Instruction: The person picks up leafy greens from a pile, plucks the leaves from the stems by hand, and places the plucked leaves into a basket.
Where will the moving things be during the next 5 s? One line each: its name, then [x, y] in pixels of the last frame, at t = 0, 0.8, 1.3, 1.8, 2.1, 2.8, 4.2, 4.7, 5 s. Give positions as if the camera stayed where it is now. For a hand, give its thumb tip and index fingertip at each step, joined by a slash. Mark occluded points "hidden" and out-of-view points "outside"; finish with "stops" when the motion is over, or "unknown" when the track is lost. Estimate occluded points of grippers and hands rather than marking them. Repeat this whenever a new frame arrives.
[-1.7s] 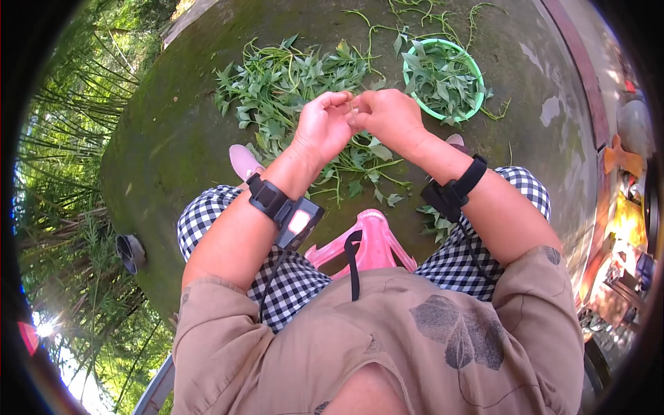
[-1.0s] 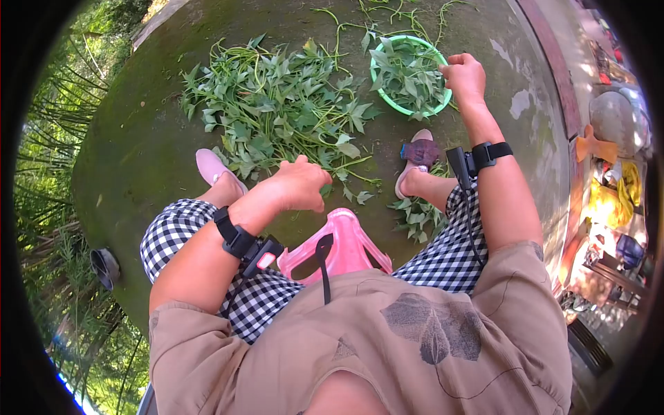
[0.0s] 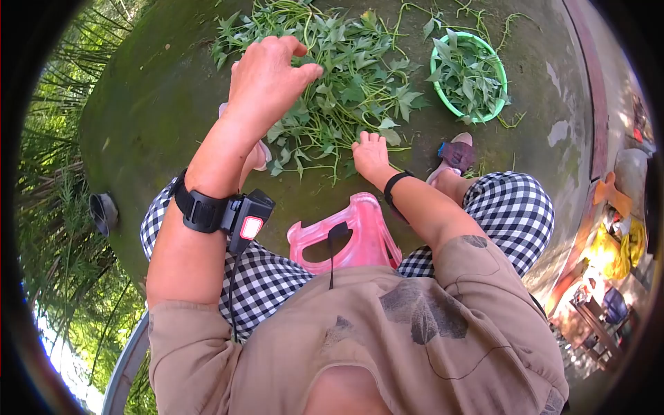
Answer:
leafy green vine stem: [387, 153] [387, 153] [378, 145] [440, 158] [429, 132] [433, 113] [453, 103] [435, 71] [427, 62]
left hand: [312, 68]/[297, 51] [329, 84]/[317, 66] [333, 86]/[327, 71] [395, 137]/[400, 135] [413, 116]/[418, 133] [416, 70]/[416, 73] outside [420, 70]/[418, 69] [406, 63]/[405, 63]
right hand: [360, 155]/[360, 151] [400, 155]/[399, 147] [382, 140]/[382, 142] [482, 117]/[465, 100] [438, 82]/[436, 92] [428, 67]/[428, 82] [476, 49]/[474, 54] [456, 37]/[451, 41] [425, 50]/[427, 62]

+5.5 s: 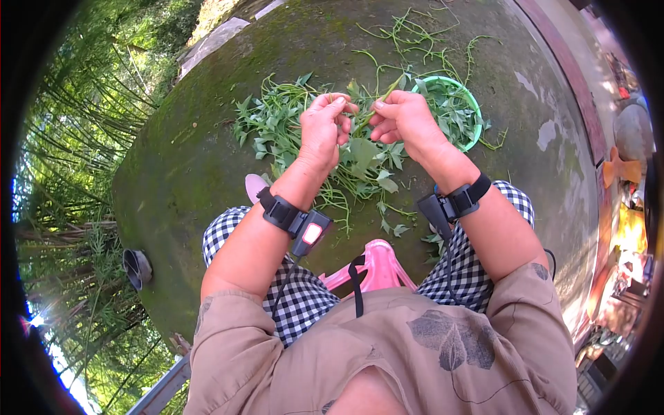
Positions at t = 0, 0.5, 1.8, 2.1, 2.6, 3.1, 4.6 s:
leafy green vine stem: [369, 116] [390, 115] [361, 143] [380, 151] [379, 146] [374, 149] [392, 134]
left hand: [341, 99]/[346, 98] [280, 77]/[288, 77] [373, 141]/[378, 149] [378, 145]/[383, 151] [377, 145]/[377, 153] [366, 142]/[368, 148] [382, 146]/[384, 147]
right hand: [376, 103]/[375, 110] [402, 96]/[399, 104] [367, 113]/[377, 124] [376, 126]/[381, 126] [377, 130]/[382, 131] [370, 135]/[379, 137] [397, 108]/[401, 117]

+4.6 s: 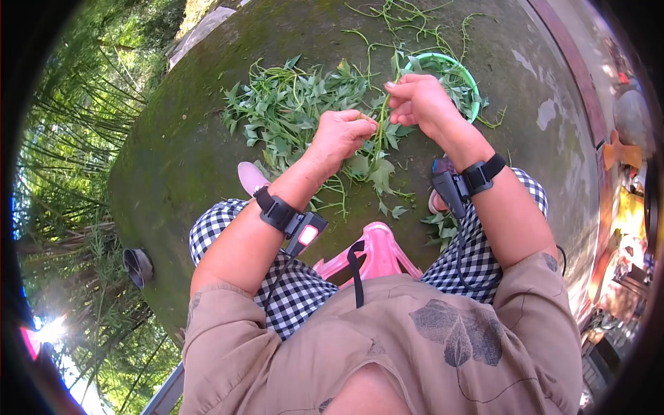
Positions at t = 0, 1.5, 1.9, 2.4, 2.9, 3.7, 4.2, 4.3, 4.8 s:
leafy green vine stem: [384, 112] [404, 98] [397, 92] [394, 91] [410, 65] hidden hidden hidden hidden
handful of plucked green leaves: hidden [350, 145] [355, 139] [361, 130] [334, 116] [330, 191] [340, 195] [337, 190] [374, 174]
left hand: [374, 126]/[376, 127] [338, 109]/[346, 112] [371, 120]/[375, 122] [371, 132]/[372, 135] [326, 103]/[331, 105] [306, 156]/[328, 163] [329, 177]/[341, 182] [332, 172]/[344, 174] [363, 119]/[386, 131]
right hand: [388, 84]/[393, 94] [417, 73]/[421, 79] [395, 77]/[403, 82] [390, 81]/[400, 85] [410, 61]/[417, 64] [559, 260]/[559, 264] [352, 231]/[368, 201] [337, 227]/[349, 199] [373, 155]/[376, 146]

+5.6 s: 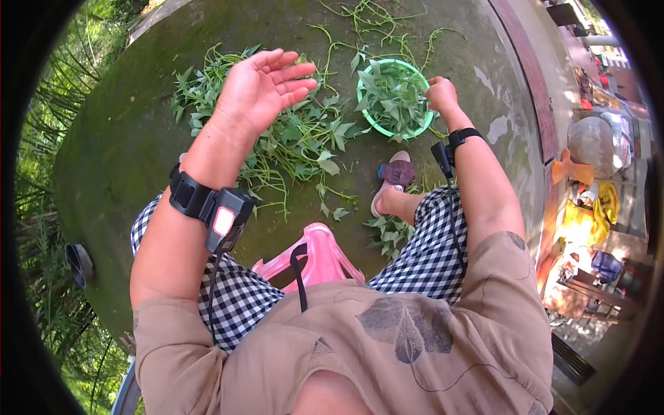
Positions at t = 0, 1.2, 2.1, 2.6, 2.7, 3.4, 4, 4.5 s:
leafy green vine stem: hidden hidden [303, 134] [319, 53] [335, 65] [335, 85] [331, 110] [349, 134]
left hand: [278, 52]/[297, 58] [263, 60]/[282, 62] [222, 59]/[246, 57] [231, 65]/[248, 67] [249, 72]/[257, 72] [316, 86]/[316, 87] [322, 101]/[326, 103] [333, 132]/[330, 128]
right hand: [426, 90]/[427, 87] [404, 89]/[409, 87] [312, 148]/[311, 147] [369, 74]/[361, 63] [381, 72]/[372, 63] [359, 75]/[353, 71] [355, 113]/[348, 108] [356, 127]/[357, 130]

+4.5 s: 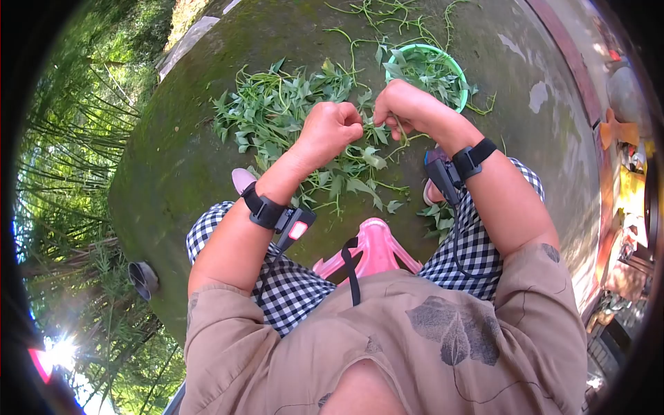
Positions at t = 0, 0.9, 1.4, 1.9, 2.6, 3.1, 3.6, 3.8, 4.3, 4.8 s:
leafy green vine stem: [371, 127] [352, 115] [346, 100] [339, 109] [345, 84] [349, 91] [346, 125] [352, 139] hidden hidden
handful of plucked green leaves: hidden hidden hidden hidden hidden hidden hidden [279, 128] [317, 103] [350, 92]
left hand: [355, 127]/[353, 124] [336, 117]/[336, 128] [321, 107]/[326, 109] [324, 120]/[324, 127] [309, 108]/[318, 112] [326, 107]/[337, 117] [302, 112]/[303, 123] [273, 107]/[274, 110] [308, 88]/[321, 87] [343, 95]/[349, 89]
right hand: [377, 118]/[379, 121] [366, 107]/[369, 105] [373, 85]/[382, 91] [360, 93]/[367, 97] [376, 70]/[377, 72] [382, 76]/[385, 79] [366, 129]/[367, 121] [366, 127]/[367, 120] [347, 79]/[344, 77] [356, 106]/[362, 106]

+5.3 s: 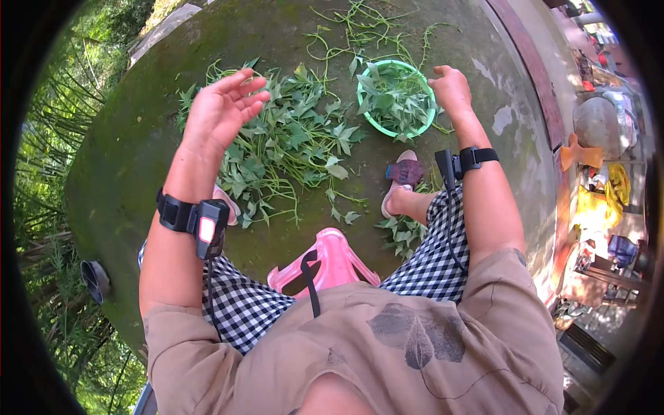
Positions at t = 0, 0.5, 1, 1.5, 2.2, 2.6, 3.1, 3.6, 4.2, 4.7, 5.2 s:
branching leafy vine stem: hidden [266, 217] [272, 209] [214, 193] [206, 183] [144, 67] hidden [76, 60] [82, 52] [156, 128] [286, 120]
left hand: [241, 75]/[252, 73] [152, 71]/[165, 65] [144, 88]/[155, 82] [160, 85]/[174, 77] [238, 111]/[250, 111] [282, 69]/[287, 66] [225, 66]/[234, 64] [272, 75]/[272, 16] [229, 76]/[240, 49] [263, 82]/[262, 71] [301, 112]/[296, 109]
right hand: [431, 81]/[436, 69] [351, 101]/[355, 93] [305, 213]/[300, 214] [253, 155]/[256, 158] [353, 88]/[344, 91] [300, 82]/[298, 69] [395, 11]/[378, 16] [308, 52]/[290, 55] [319, 38]/[310, 32] [303, 96]/[305, 84] [314, 110]/[320, 101]

